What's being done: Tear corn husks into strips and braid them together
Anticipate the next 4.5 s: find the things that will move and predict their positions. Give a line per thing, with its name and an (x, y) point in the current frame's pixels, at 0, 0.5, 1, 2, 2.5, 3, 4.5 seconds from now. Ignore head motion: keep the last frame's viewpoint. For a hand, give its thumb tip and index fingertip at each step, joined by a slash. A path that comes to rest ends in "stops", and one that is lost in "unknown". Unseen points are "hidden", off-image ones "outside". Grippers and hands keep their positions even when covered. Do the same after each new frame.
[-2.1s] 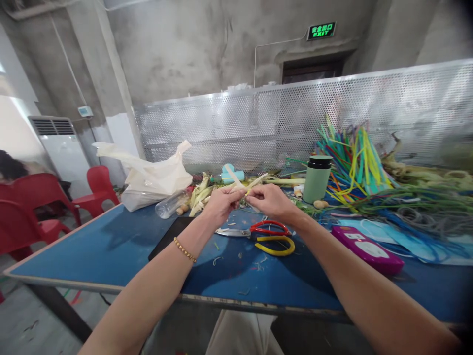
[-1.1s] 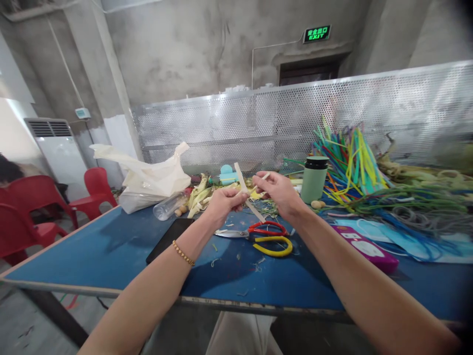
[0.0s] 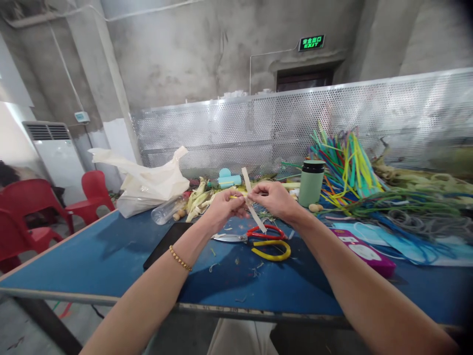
left hand: (251, 199)/(245, 199) (250, 199)/(246, 204) (250, 200)/(246, 205) (253, 211)/(252, 214) (253, 206)/(244, 213) (253, 201)/(241, 214) (248, 199)/(231, 209)

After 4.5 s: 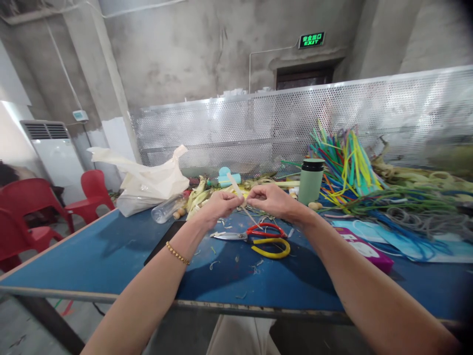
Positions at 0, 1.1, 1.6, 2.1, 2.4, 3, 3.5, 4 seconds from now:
left hand: (248, 198)/(231, 207) (249, 206)/(241, 209) (247, 201)/(243, 199) (248, 200)/(241, 207) (247, 202)/(242, 206) (243, 203)/(239, 204) (248, 206)/(245, 211) (250, 197)/(237, 210)

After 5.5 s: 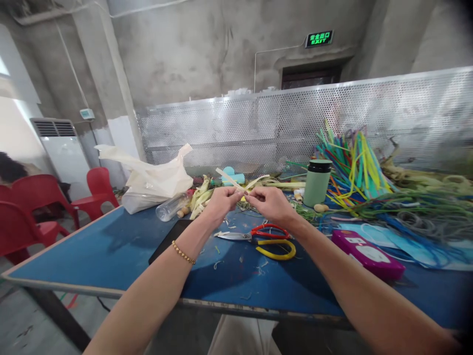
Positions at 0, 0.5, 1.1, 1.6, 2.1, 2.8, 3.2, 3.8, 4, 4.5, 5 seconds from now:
left hand: (251, 192)/(239, 201) (249, 190)/(241, 200) (253, 193)/(245, 204) (253, 193)/(245, 202) (251, 194)/(247, 199) (256, 193)/(247, 202) (255, 195)/(250, 204) (243, 189)/(244, 187) (246, 190)/(247, 188) stops
right hand: (247, 197)/(252, 205) (253, 199)/(257, 205) (247, 197)/(248, 200) (248, 194)/(250, 198) (251, 186)/(255, 194) (252, 188)/(255, 195) (252, 188)/(255, 194) (250, 191)/(251, 201) (241, 200)/(246, 211) (245, 204)/(248, 208) (239, 209)/(239, 207)

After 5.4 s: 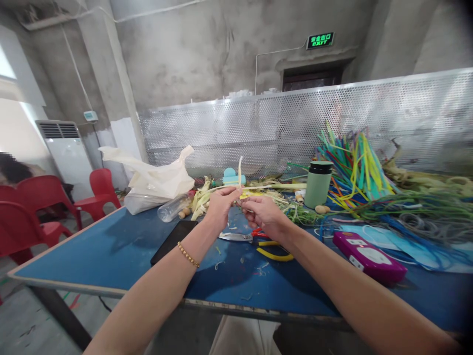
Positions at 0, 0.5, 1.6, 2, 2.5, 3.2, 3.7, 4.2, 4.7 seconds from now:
pale corn husk strips: (240, 193) (240, 193) (239, 192) (252, 194) (251, 196) (252, 196) (254, 205) (252, 203) (252, 201)
left hand: (248, 190)/(246, 190) (247, 189)/(245, 194) (246, 189)/(245, 192) (259, 201)/(253, 209) (259, 197)/(248, 208) (256, 203)/(252, 208) (256, 208)/(254, 215) (256, 210)/(256, 213) (260, 202)/(252, 213)
right hand: (240, 205)/(245, 208) (238, 209)/(240, 211) (239, 201)/(246, 215) (253, 190)/(255, 197) (251, 190)/(257, 199) (253, 189)/(259, 199) (251, 190)/(258, 171) (254, 198)/(253, 202) (253, 197)/(253, 201)

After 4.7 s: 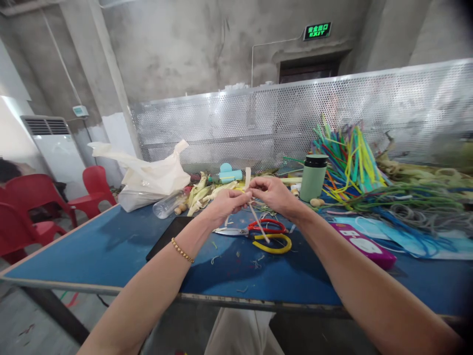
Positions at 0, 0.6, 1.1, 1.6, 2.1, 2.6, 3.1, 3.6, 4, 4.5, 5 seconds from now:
pale corn husk strips: (248, 195) (248, 195) (246, 195) (243, 191) (243, 190) (238, 186) (239, 189) (237, 189) (236, 189) (236, 190) (246, 187)
left hand: (255, 197)/(248, 208) (258, 201)/(247, 211) (250, 200)/(250, 201) (247, 194)/(246, 195) (247, 192)/(245, 194) (242, 190)/(238, 188) (243, 186)/(240, 185) (242, 185)/(241, 186) (240, 186)/(239, 190) (241, 186)/(240, 189) (246, 191)/(246, 197)
right hand: (250, 191)/(249, 196) (249, 191)/(250, 195) (258, 179)/(258, 181) (244, 194)/(246, 199) (245, 192)/(246, 195) (252, 185)/(250, 187) (241, 199)/(241, 205) (240, 197)/(243, 205) (238, 201)/(240, 207) (238, 202)/(238, 208) (251, 181)/(258, 194)

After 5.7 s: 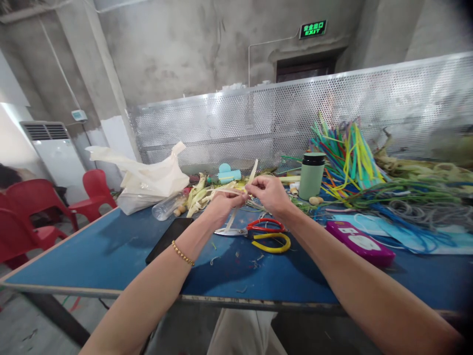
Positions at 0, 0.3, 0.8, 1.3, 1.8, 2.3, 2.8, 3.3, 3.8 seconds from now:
left hand: (253, 197)/(247, 205) (251, 198)/(247, 203) (247, 199)/(245, 203) (250, 204)/(249, 205) (250, 199)/(245, 202) (249, 206)/(247, 205) (244, 198)/(241, 199) stops
right hand: (245, 185)/(249, 193) (246, 186)/(250, 193) (251, 181)/(253, 193) (245, 194)/(247, 200) (244, 192)/(246, 199) (245, 192)/(248, 199) (246, 195)/(252, 205) (245, 198)/(245, 201) (244, 196)/(246, 198)

